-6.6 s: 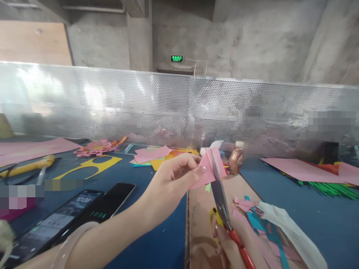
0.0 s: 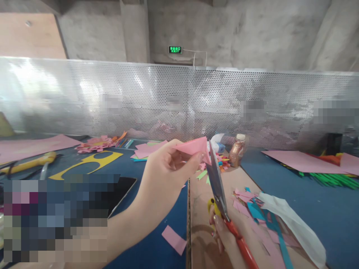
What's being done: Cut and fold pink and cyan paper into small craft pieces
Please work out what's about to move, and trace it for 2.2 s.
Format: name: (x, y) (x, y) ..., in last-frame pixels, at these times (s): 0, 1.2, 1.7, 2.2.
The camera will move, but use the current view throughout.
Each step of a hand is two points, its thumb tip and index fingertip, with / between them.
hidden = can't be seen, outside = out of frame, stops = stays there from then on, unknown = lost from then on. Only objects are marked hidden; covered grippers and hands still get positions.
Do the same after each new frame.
scissors with red and yellow handles: hidden (223, 211) (224, 211) (228, 205)

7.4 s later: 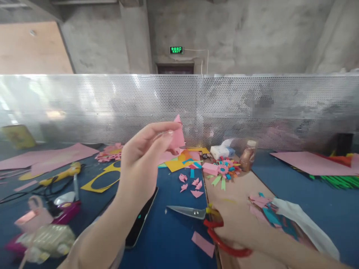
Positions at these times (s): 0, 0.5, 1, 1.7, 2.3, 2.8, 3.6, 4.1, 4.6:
folded pink paper triangle: (176, 137) (199, 155) (213, 179) (216, 204) (200, 183) (215, 188) (215, 194) (213, 204) (208, 198)
left hand: (171, 134)/(180, 127) (193, 154)/(207, 148) (213, 178)/(224, 172) (214, 200)/(217, 196) (196, 181)/(198, 176) (212, 197)/(213, 186) (211, 195)/(213, 193) (210, 198)/(210, 205) (207, 191)/(212, 197)

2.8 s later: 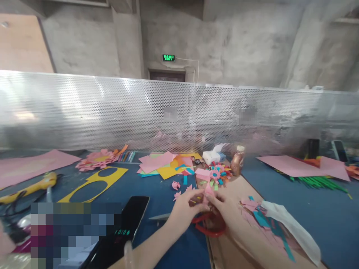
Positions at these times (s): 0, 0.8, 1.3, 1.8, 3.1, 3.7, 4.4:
folded pink paper triangle: (208, 193) (209, 199) (207, 210) (202, 204) (203, 202) (206, 203) (207, 200)
left hand: (206, 203)/(206, 191) (205, 201)/(207, 199) (204, 204)/(204, 211) (200, 197)/(205, 203) (207, 207)/(207, 199) (206, 205)/(206, 207) (205, 202)/(205, 204)
right hand: (206, 193)/(209, 202) (209, 206)/(207, 211) (210, 209)/(210, 217) (211, 208)/(204, 202) (207, 205)/(204, 207) (209, 202)/(203, 200) (209, 198)/(207, 198)

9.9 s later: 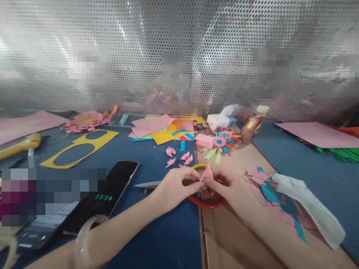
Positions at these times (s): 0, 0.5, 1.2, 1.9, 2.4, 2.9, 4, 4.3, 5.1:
folded pink paper triangle: (206, 175) (206, 175) (207, 174) (205, 176) (205, 178) (206, 179) (207, 182) (214, 191) (212, 194)
left hand: (205, 184)/(206, 185) (207, 184)/(206, 185) (203, 179)/(206, 184) (201, 178)/(200, 183) (203, 177)/(199, 182) (202, 175)/(199, 181) (201, 180)/(199, 186) (205, 189)/(204, 198) (204, 191)/(204, 199)
right hand: (206, 178)/(205, 180) (206, 178)/(206, 181) (206, 178)/(205, 180) (206, 184)/(204, 182) (208, 190)/(204, 184) (206, 191)/(202, 182) (212, 188)/(203, 185) (209, 191)/(213, 194) (212, 178)/(213, 188)

